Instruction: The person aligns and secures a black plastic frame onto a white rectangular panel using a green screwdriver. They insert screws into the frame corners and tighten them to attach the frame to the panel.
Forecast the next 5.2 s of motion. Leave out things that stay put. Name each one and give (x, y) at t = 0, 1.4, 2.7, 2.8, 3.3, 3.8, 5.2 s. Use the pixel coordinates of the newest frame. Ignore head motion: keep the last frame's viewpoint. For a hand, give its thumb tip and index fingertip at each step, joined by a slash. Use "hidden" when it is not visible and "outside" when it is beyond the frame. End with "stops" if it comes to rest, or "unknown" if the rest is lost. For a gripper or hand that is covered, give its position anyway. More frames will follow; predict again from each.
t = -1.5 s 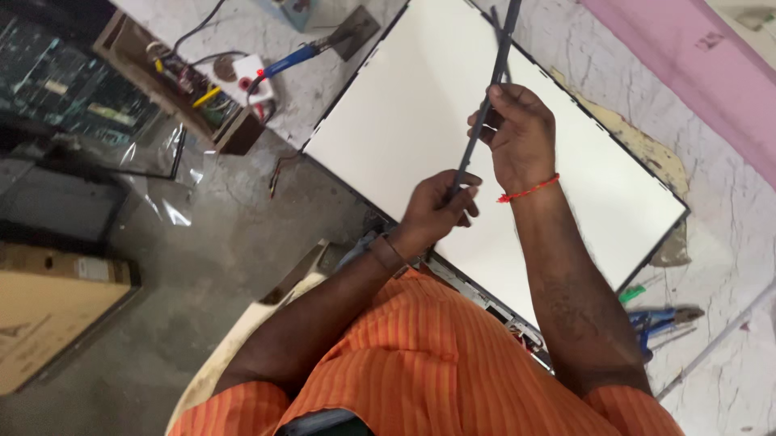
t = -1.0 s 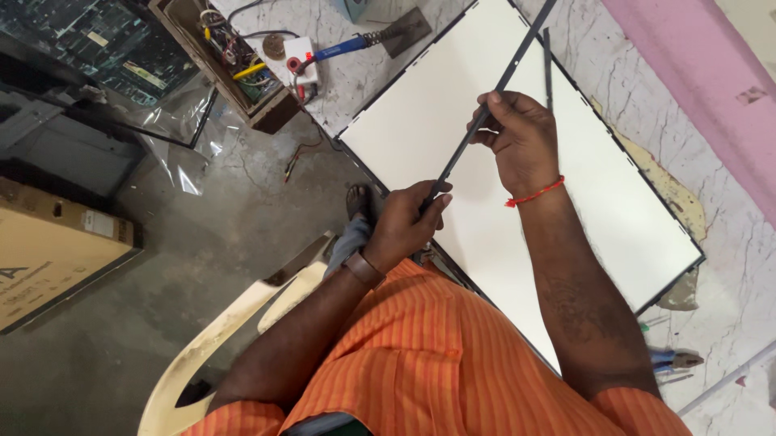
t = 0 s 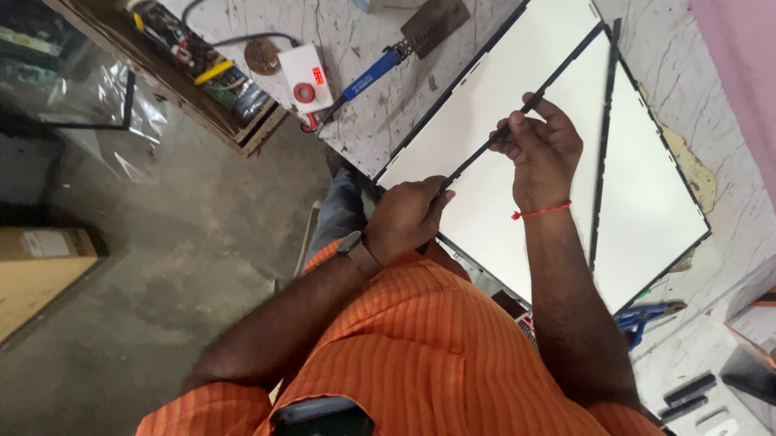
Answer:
short black plastic frame strip: (521, 113) (446, 78) (412, 79) (412, 78) (424, 79) (444, 71) (446, 65)
left hand: (451, 194)/(441, 197) (332, 188)/(310, 158) (341, 165)/(340, 159) (342, 165)/(340, 158) (342, 165)/(340, 157) (338, 183)/(336, 180) (405, 104)/(404, 107)
right hand: (517, 115)/(524, 100) (445, 95)/(415, 94) (406, 94)/(384, 90) (403, 91)/(386, 90) (398, 105)/(402, 96) (413, 115)/(406, 81) (439, 77)/(449, 63)

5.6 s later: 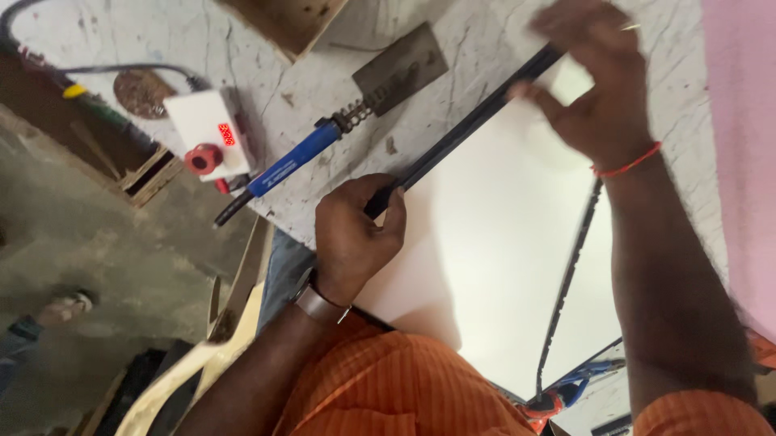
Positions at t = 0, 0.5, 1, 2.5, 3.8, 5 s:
short black plastic frame strip: (430, 157) (446, 138) (444, 138) (460, 132) (462, 145) (462, 145)
long black plastic frame strip: (588, 218) (588, 218) (588, 218) (588, 218) (605, 342) (710, 331)
left hand: (400, 189)/(394, 183) (460, 136)/(454, 131) (488, 123)/(472, 124) (464, 140)/(455, 129) (441, 181)/(428, 169) (588, 398)/(586, 359)
right hand: (516, 95)/(535, 39) (557, 42)/(558, 29) (555, 39)/(554, 26) (702, 134)/(721, 123) (625, 390)/(636, 390) (702, 388)/(722, 392)

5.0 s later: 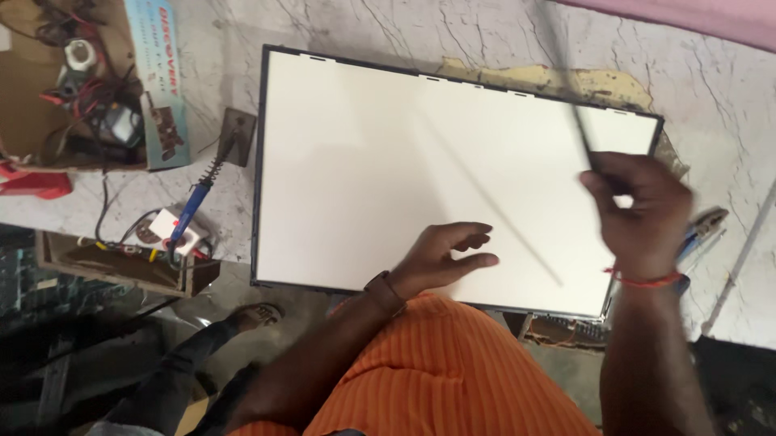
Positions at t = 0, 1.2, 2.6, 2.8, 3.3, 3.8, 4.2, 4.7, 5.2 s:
long black plastic frame strip: (577, 121) (544, 175) (482, 160) (481, 161) (468, 155) (460, 135) (447, 92) (420, 71) (417, 71)
left hand: (492, 263)/(489, 233) (379, 194)/(379, 186) (347, 169)/(348, 163) (346, 166)/(348, 159) (340, 154)/(341, 146) (280, 103)/(276, 92) (262, 74)/(259, 65) (260, 59)/(267, 51) (265, 55)/(267, 46)
right hand: (587, 176)/(598, 164) (598, 166)/(593, 161) (384, 177)/(384, 161) (380, 172)/(380, 158) (375, 160)/(375, 151) (375, 132)/(375, 124) (367, 79)/(367, 70) (348, 66)/(350, 60) (347, 66)/(350, 60)

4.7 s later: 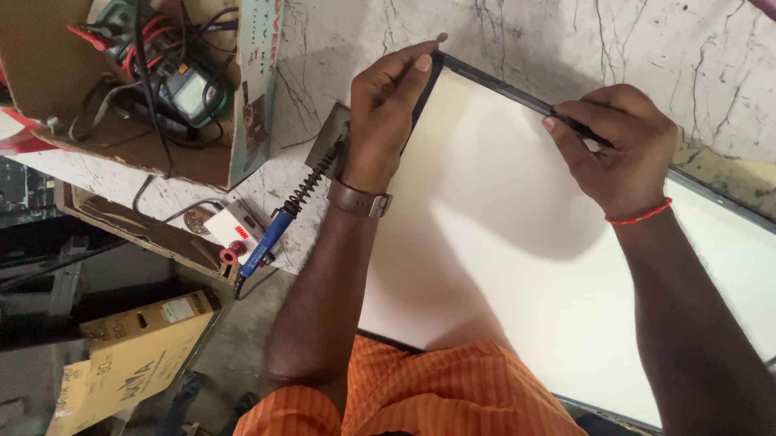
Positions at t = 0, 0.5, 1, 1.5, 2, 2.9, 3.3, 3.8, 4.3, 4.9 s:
long black plastic frame strip: (643, 155) (638, 151) (636, 156) (633, 150) (644, 144) (650, 147) (645, 146) (624, 151) (617, 168) (617, 162)
left hand: (425, 61)/(436, 46) (436, 60)/(439, 38) (446, 64)/(447, 50) (447, 63)/(447, 53) (445, 71)/(445, 59) (447, 63)/(445, 52) (446, 61)/(445, 53) (445, 57)/(444, 56) (428, 59)/(427, 83) (444, 48)/(439, 64)
right hand: (553, 121)/(562, 115) (549, 119)/(560, 112) (547, 118)/(556, 112) (546, 115)/(555, 110) (546, 116)/(557, 108) (547, 118)/(553, 104) (545, 112)/(554, 105) (536, 112)/(536, 106) (543, 109)/(541, 107) (543, 114)/(540, 104)

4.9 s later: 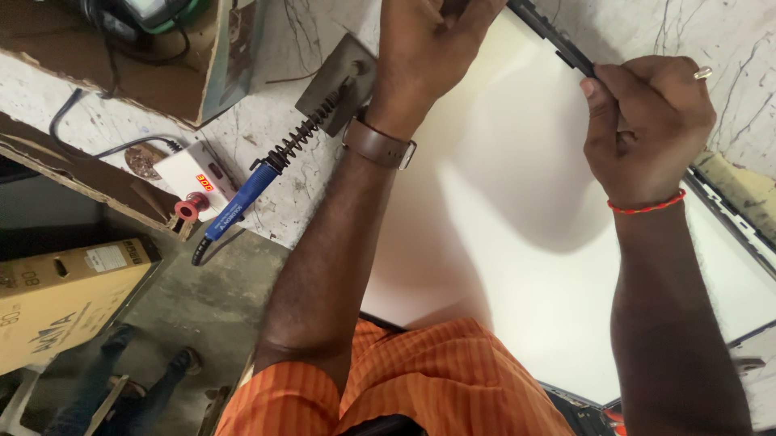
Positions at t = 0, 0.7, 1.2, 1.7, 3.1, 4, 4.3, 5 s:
long black plastic frame strip: (679, 167) (684, 161) (685, 152) (683, 149) (670, 143) (668, 136) (676, 136) (683, 145)
left hand: outside/(488, 4) outside/(485, 21) outside (505, 21)/outside (492, 36)/(474, 24) (496, 34)/(476, 22) (523, 24)/outside outside
right hand: (596, 93)/(600, 81) (601, 85)/(604, 80) (599, 84)/(606, 77) (595, 81)/(601, 73) (543, 39)/(552, 25) (544, 40)/(548, 28) (540, 36)/(553, 20) (534, 31)/(547, 21)

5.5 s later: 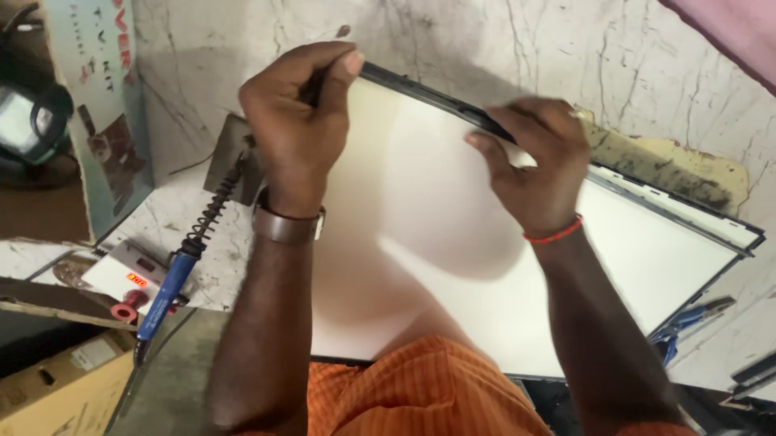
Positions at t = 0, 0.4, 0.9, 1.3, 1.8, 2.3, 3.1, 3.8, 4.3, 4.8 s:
long black plastic frame strip: (564, 163) (582, 149) (589, 147) (594, 141) (605, 140) (610, 144) (611, 151) (621, 168) stops
left hand: (358, 56)/(350, 47) (360, 54)/(351, 47) (412, 58)/(402, 36) (495, 109)/(511, 109) (514, 96)/(518, 92) (512, 94)/(515, 93) (587, 141)/(573, 132) (611, 155)/(596, 150) (620, 169)/(604, 163) (638, 182)/(627, 173)
right hand: (472, 136)/(492, 114) (525, 135)/(532, 129) (531, 131)/(540, 122) (551, 140)/(573, 126) (589, 143)/(601, 137) (582, 138)/(594, 128) (597, 155)/(603, 147) (631, 180)/(638, 169) (634, 189)/(639, 181) (650, 195)/(656, 190)

